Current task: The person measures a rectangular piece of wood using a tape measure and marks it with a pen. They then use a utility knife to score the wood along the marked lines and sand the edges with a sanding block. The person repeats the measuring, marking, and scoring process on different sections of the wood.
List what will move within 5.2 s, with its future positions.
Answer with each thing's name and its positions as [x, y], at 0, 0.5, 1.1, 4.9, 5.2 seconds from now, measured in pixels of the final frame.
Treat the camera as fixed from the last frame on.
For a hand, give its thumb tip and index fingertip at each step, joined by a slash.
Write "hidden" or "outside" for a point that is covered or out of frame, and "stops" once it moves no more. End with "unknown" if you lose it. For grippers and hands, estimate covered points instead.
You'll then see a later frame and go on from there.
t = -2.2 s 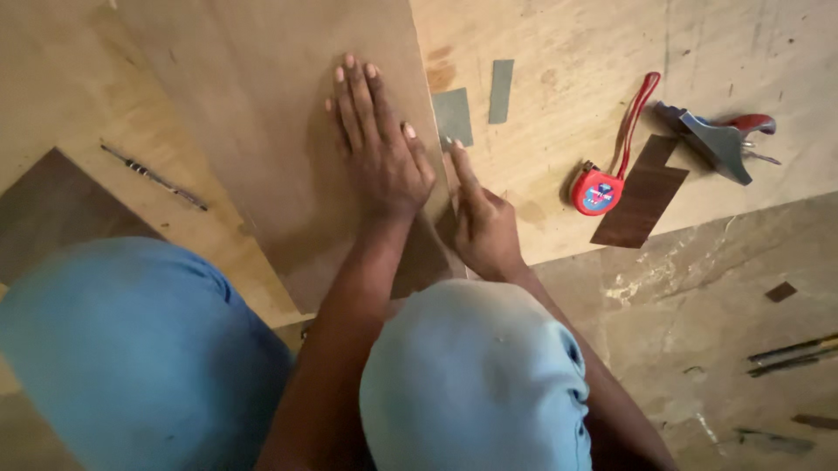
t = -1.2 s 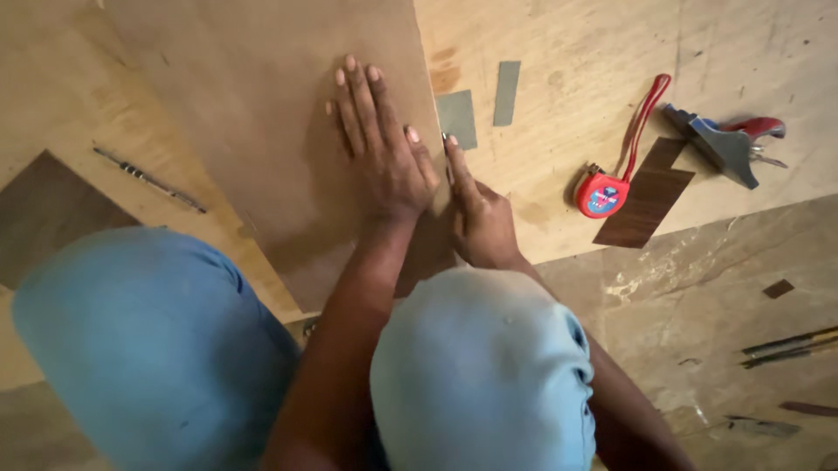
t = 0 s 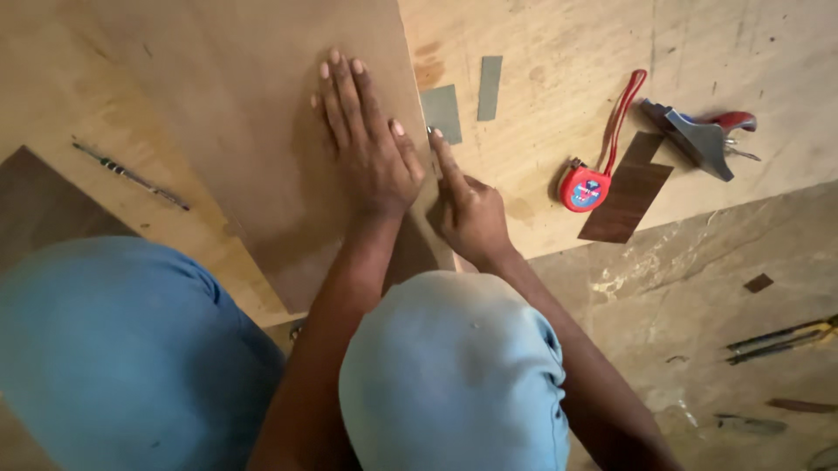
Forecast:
rectangular plywood board: [281, 118] [281, 118] [281, 118] [318, 144] [315, 137]
black utility knife: [432, 136] [432, 138] [432, 140] [442, 282] [446, 281]
right hand: [445, 192]/[441, 132] [438, 186]/[441, 122] [449, 204]/[446, 142] [435, 288]/[450, 243] [437, 287]/[452, 241]

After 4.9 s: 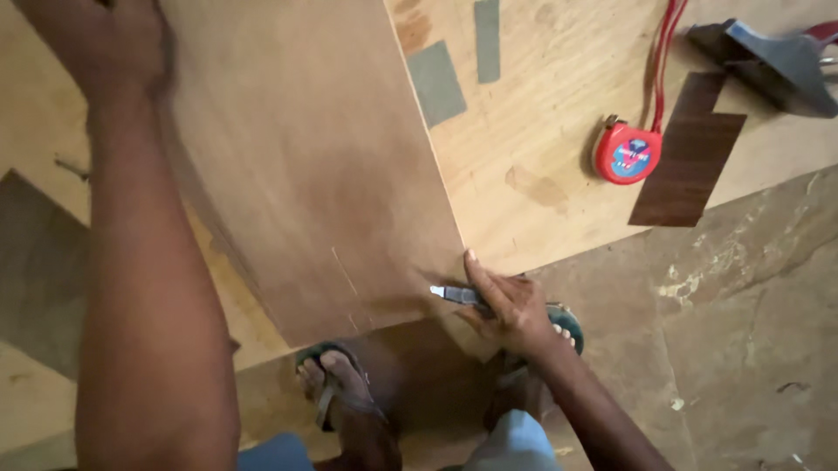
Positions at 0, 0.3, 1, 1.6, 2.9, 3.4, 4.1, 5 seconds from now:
rectangular plywood board: [301, 144] [297, 135] [289, 141] [295, 137] [238, 94] [243, 86] [253, 80] [455, 94]
black utility knife: [465, 297] [470, 296] [471, 293] [471, 301] [450, 193] outside [493, 94] [690, 84]
wide grey laminate piece: [436, 84] [436, 84] [436, 84] [436, 84] [436, 84] [390, 62] [428, 75] [354, 67]
narrow grey laminate strip: [487, 41] [487, 41] [487, 41] [487, 41] [487, 41] outside [507, 108] hidden
right hand: [459, 305]/[470, 251] [461, 303]/[472, 249] [471, 298]/[473, 247] [475, 307]/[475, 256] [432, 207]/[441, 228] [423, 78]/outside [476, 115]/[488, 148] [629, 91]/[644, 112]

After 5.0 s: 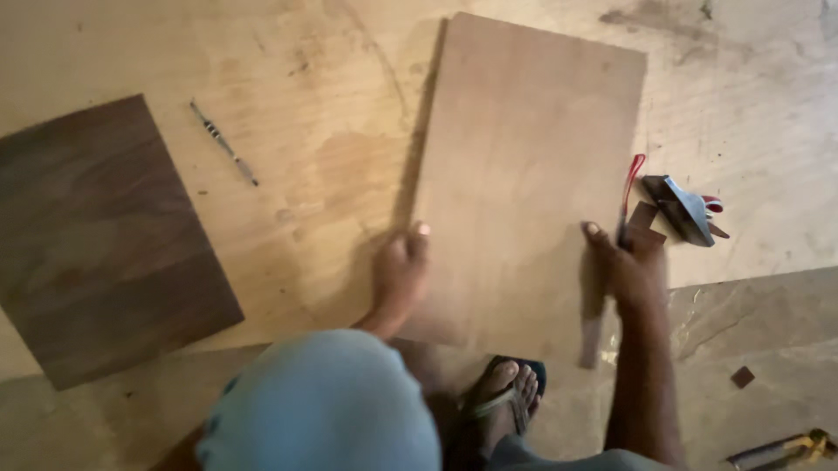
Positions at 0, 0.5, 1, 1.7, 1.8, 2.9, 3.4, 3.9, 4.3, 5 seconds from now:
rectangular plywood board: [524, 190] [542, 188] [502, 160] [471, 179] [468, 180] [466, 166] [473, 158] [468, 157] [457, 155] [470, 142]
black utility knife: [623, 233] [660, 217] [608, 205] [636, 150] [624, 147] [596, 120] [610, 126] [600, 142] [654, 147] [640, 162]
wide grey laminate piece: [449, 150] [428, 135] [369, 126] [358, 149] [358, 149] [369, 156] [371, 147] [364, 140] [358, 151] [357, 146]
left hand: [426, 226]/[418, 256] [441, 209]/[432, 181] [371, 175]/[344, 129] [408, 312]/[377, 243] [404, 308]/[369, 240] [385, 208]/[370, 150] [383, 205]/[372, 150] [380, 203]/[369, 147] [375, 214]/[365, 158] [409, 280]/[372, 226]
right hand: [596, 226]/[595, 241] [626, 229]/[635, 231] [574, 207]/[578, 207] [606, 200]/[608, 199] [597, 190]/[600, 193] [584, 137]/[591, 178] [599, 144]/[606, 184] [586, 156]/[592, 196] [633, 165]/[625, 182] [604, 168]/[613, 141]

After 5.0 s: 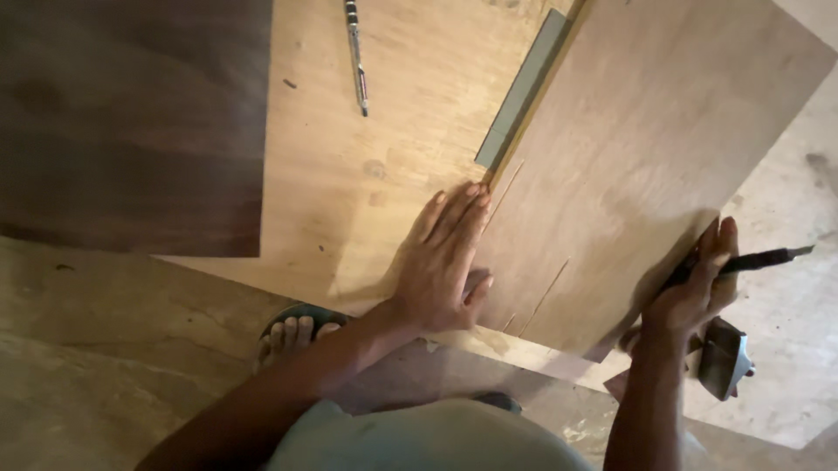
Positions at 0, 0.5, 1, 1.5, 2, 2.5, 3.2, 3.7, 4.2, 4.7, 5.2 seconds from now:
rectangular plywood board: [642, 164] [638, 165] [633, 161] [632, 163] [634, 163] [655, 143] stops
black utility knife: [753, 262] [756, 261] [756, 258] [758, 258] [763, 255] [564, 232] [289, 186] [486, 184] [510, 176] hidden hidden
left hand: [484, 277]/[481, 200] [486, 274]/[484, 204] [484, 275]/[483, 207] [485, 273]/[484, 205] [486, 273]/[480, 203] [592, 257]/[575, 216] [332, 226]/[326, 257] [486, 211]/[482, 164] [500, 209]/[510, 160] [506, 209]/[517, 155] [504, 213]/[517, 154]
right hand: [719, 251]/[728, 224] [732, 252]/[725, 222] [734, 250]/[726, 218] [730, 249]/[724, 220] [727, 239]/[724, 215] [531, 269]/[540, 253] [561, 187]/[621, 150] [569, 182]/[628, 142] [570, 181]/[631, 142] stops

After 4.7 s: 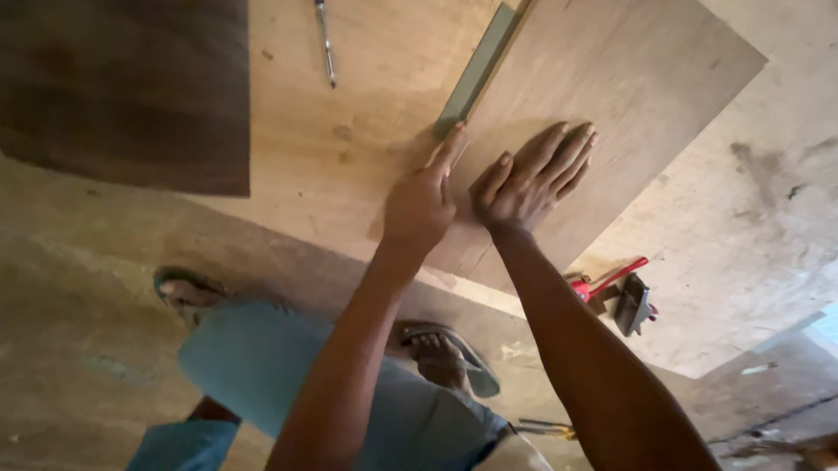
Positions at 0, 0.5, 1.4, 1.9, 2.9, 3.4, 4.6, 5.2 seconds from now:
right hand: [510, 151]/[571, 122] [512, 151]/[572, 122] [512, 144]/[570, 113] [509, 147]/[569, 116] [518, 142]/[577, 110] stops

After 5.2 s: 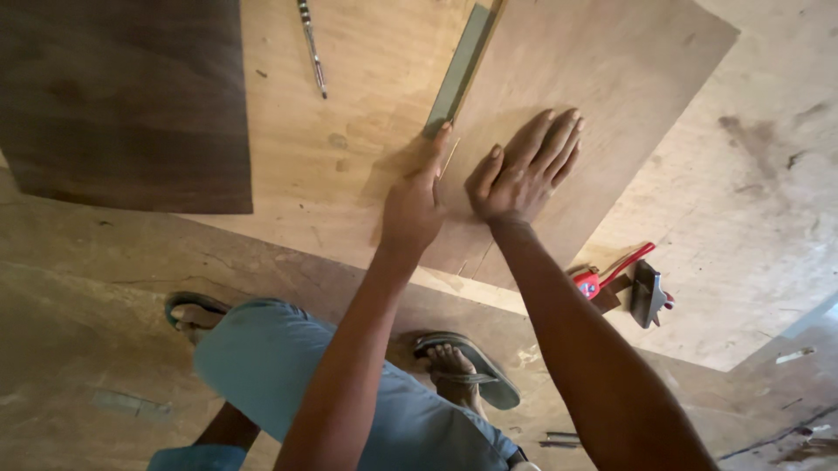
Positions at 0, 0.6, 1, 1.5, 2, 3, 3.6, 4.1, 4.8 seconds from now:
left hand: [434, 176]/[442, 124] [424, 183]/[430, 131] [427, 183]/[430, 136] [426, 180]/[427, 134] [429, 179]/[429, 131] [432, 194]/[433, 146] [430, 194]/[431, 146] [429, 204]/[432, 154] [426, 193]/[428, 145]
right hand: [498, 144]/[554, 110] [488, 144]/[535, 101] [487, 146]/[535, 107] [486, 147]/[534, 109] [489, 139]/[536, 98] [492, 152]/[539, 111] [492, 154]/[537, 112] stops

